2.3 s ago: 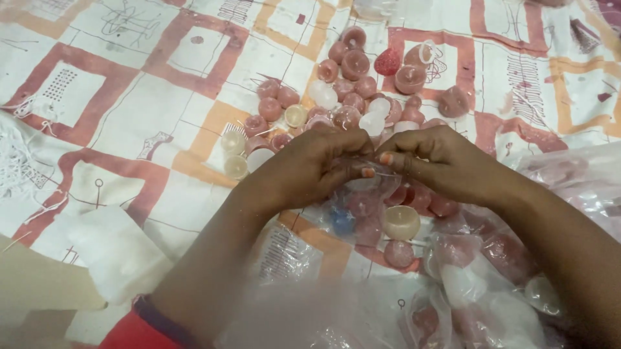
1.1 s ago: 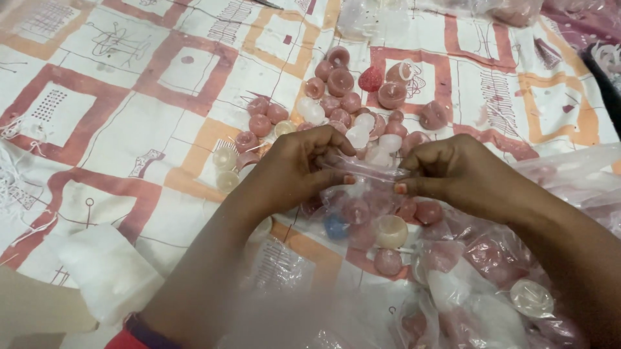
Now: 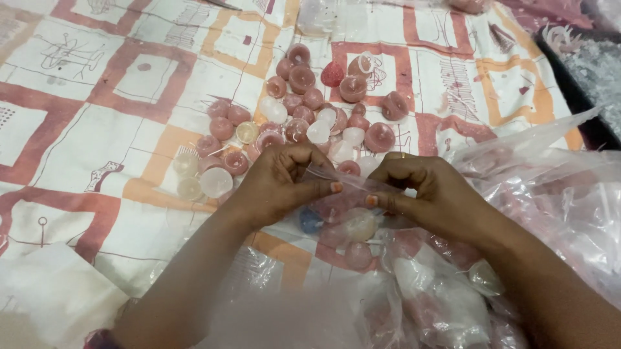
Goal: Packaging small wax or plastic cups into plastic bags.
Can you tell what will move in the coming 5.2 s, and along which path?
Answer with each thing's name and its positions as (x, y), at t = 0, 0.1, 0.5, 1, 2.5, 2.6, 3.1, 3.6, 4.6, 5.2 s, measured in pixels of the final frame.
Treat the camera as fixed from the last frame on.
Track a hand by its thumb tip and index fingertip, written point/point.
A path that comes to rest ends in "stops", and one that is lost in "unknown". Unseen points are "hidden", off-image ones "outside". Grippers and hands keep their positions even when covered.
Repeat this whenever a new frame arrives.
clear zip bag with pink and bright blue wax cups: (336, 206) (337, 208) (337, 209) (339, 200) (340, 221) (343, 228) (347, 256) (342, 247) (327, 226) (318, 222)
left hand: (336, 187)/(334, 178) (340, 188)/(337, 182) (341, 182)/(340, 179) (328, 167)/(329, 164) (347, 187)/(347, 182) (351, 193)/(352, 182) (354, 203)/(351, 173) (352, 199)/(351, 170) (319, 163)/(318, 141) (315, 161)/(316, 142)
right hand: (373, 200)/(369, 199) (372, 199)/(370, 200) (377, 196)/(383, 200) (384, 193)/(387, 193) (379, 200)/(378, 201) (378, 199)/(377, 200) (374, 204)/(375, 202) (374, 204)/(378, 201) (362, 189)/(367, 184) (317, 174)/(328, 170)

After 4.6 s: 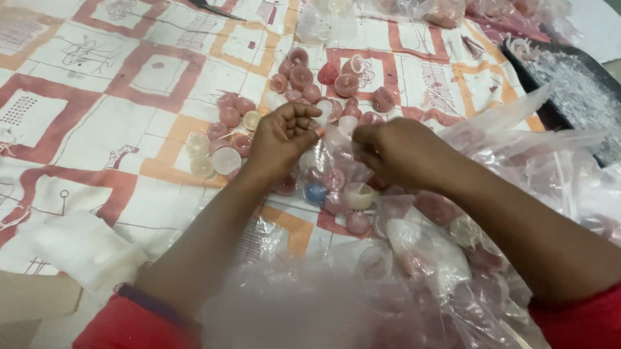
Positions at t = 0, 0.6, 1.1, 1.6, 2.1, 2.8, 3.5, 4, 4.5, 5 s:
clear zip bag with pink and bright blue wax cups: (332, 174) (327, 172) (470, 145) (458, 156) stops
clear zip bag with small dark blue wax piece: hidden hidden hidden hidden hidden (316, 171) (298, 166) (303, 167) (288, 110) (287, 192)
spare clear plastic bag: hidden hidden hidden hidden hidden hidden (371, 229) (385, 212) hidden hidden
left hand: (322, 134)/(321, 116) (318, 134)/(319, 118) (314, 127)/(316, 121) (323, 133)/(325, 127) (324, 137)/(326, 130) (303, 107)/(310, 113) (303, 126)/(303, 105) (315, 125)/(312, 119) (255, 69)/(250, 69) (314, 165)/(321, 156)
right hand: (357, 155)/(361, 152) (321, 141)/(330, 139) (506, 103)/(508, 80) (344, 258)/(341, 239) (299, 268)/(311, 264) (351, 128)/(348, 132) (341, 194)/(331, 191) (341, 148)/(343, 143) (329, 269)/(300, 228) (338, 245)/(307, 240)

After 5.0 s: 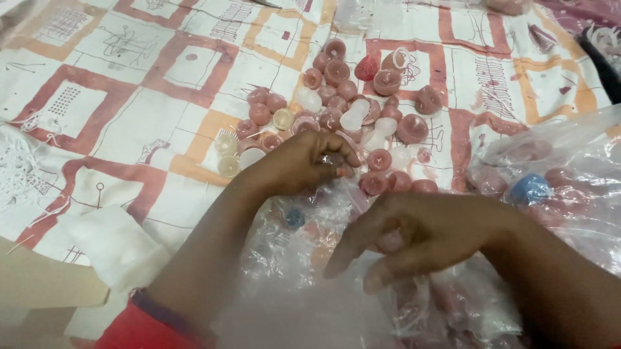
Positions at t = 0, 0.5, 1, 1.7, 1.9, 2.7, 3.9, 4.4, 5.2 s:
clear zip bag with small dark blue wax piece: (315, 202) (339, 196) (340, 208) (360, 196) (360, 195) (363, 197) (356, 207) (349, 200) (339, 190)
left hand: (346, 174)/(354, 164) (356, 158)/(347, 144) (347, 174)/(346, 167) (328, 200)/(340, 192) (332, 198)/(341, 190) (346, 207)/(346, 197) (339, 201)/(355, 187) (333, 176)/(334, 167) (312, 158)/(313, 154)
right hand: (369, 275)/(334, 262) (377, 169)/(380, 165) (363, 188)/(363, 183) (407, 114)/(405, 107) (387, 108)/(391, 105) (356, 110)/(364, 104) (359, 180)/(365, 181) (362, 147)/(370, 149) (379, 171)/(379, 167)

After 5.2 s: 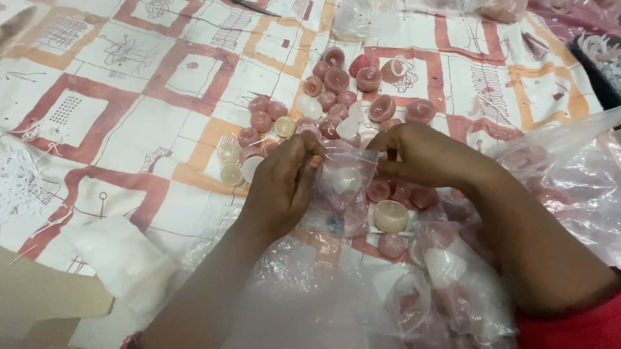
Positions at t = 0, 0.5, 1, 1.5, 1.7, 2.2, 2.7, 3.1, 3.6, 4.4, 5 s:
left hand: (315, 158)/(316, 154) (318, 159)/(317, 155) (318, 160)/(317, 158) (309, 152)/(309, 150) (310, 154)/(311, 150) (316, 156)/(316, 154) (323, 164)/(325, 157) (322, 164)/(326, 155) (312, 153)/(314, 148) (323, 159)/(313, 131) (328, 163)/(319, 139)
right hand: (379, 170)/(379, 167) (416, 143)/(426, 140) (412, 155)/(398, 148) (412, 150)/(407, 147) (378, 153)/(374, 147) (370, 181)/(362, 160) (369, 133)/(359, 119) (342, 167)/(327, 146) (354, 168)/(354, 153) (365, 151)/(356, 130) (365, 158)/(371, 157)

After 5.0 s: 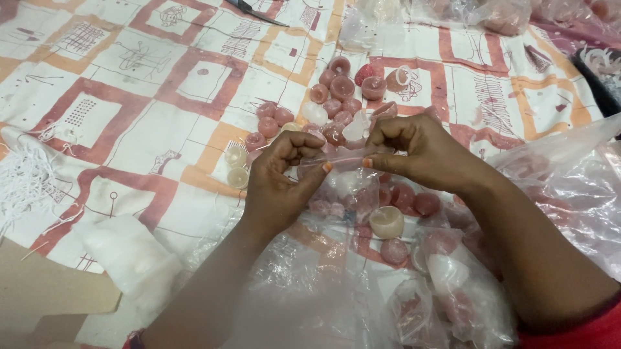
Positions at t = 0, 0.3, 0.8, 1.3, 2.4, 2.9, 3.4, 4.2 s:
left hand: (330, 168)/(322, 145) (332, 172)/(325, 145) (332, 176)/(326, 155) (326, 168)/(320, 147) (335, 175)/(329, 144) (331, 168)/(316, 127) (329, 168)/(316, 132) (334, 173)/(320, 134)

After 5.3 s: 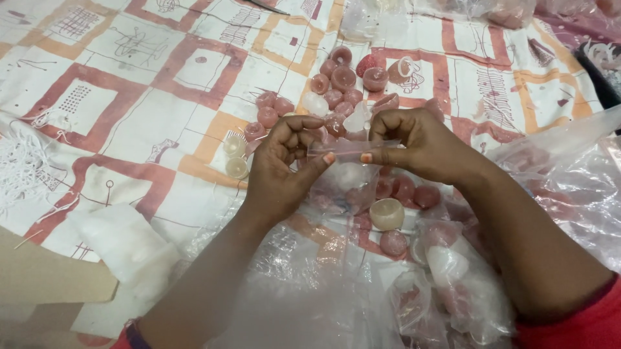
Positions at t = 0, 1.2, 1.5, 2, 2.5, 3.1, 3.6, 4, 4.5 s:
clear zip bag with small dark blue wax piece: (342, 181) (476, 163) (486, 156) stops
empty clear zip bag: hidden (309, 276) (309, 276) (317, 282) (351, 227) (349, 237) (354, 240) (354, 244) (363, 235)
left hand: (331, 160)/(321, 125) (309, 152)/(312, 142) (314, 155)/(316, 146) (322, 155)/(325, 147) (348, 189)/(347, 148) (354, 206)/(350, 187) (351, 210)/(342, 193) (352, 217)/(354, 209) (348, 210)/(351, 207)
right hand: (364, 159)/(378, 158) (512, 155)/(511, 134) (498, 176)/(508, 138) (342, 266)/(371, 270) (374, 194)/(369, 188) (374, 200)/(374, 191) (369, 208)/(366, 199) (372, 211)/(371, 205) (413, 199)/(416, 182)

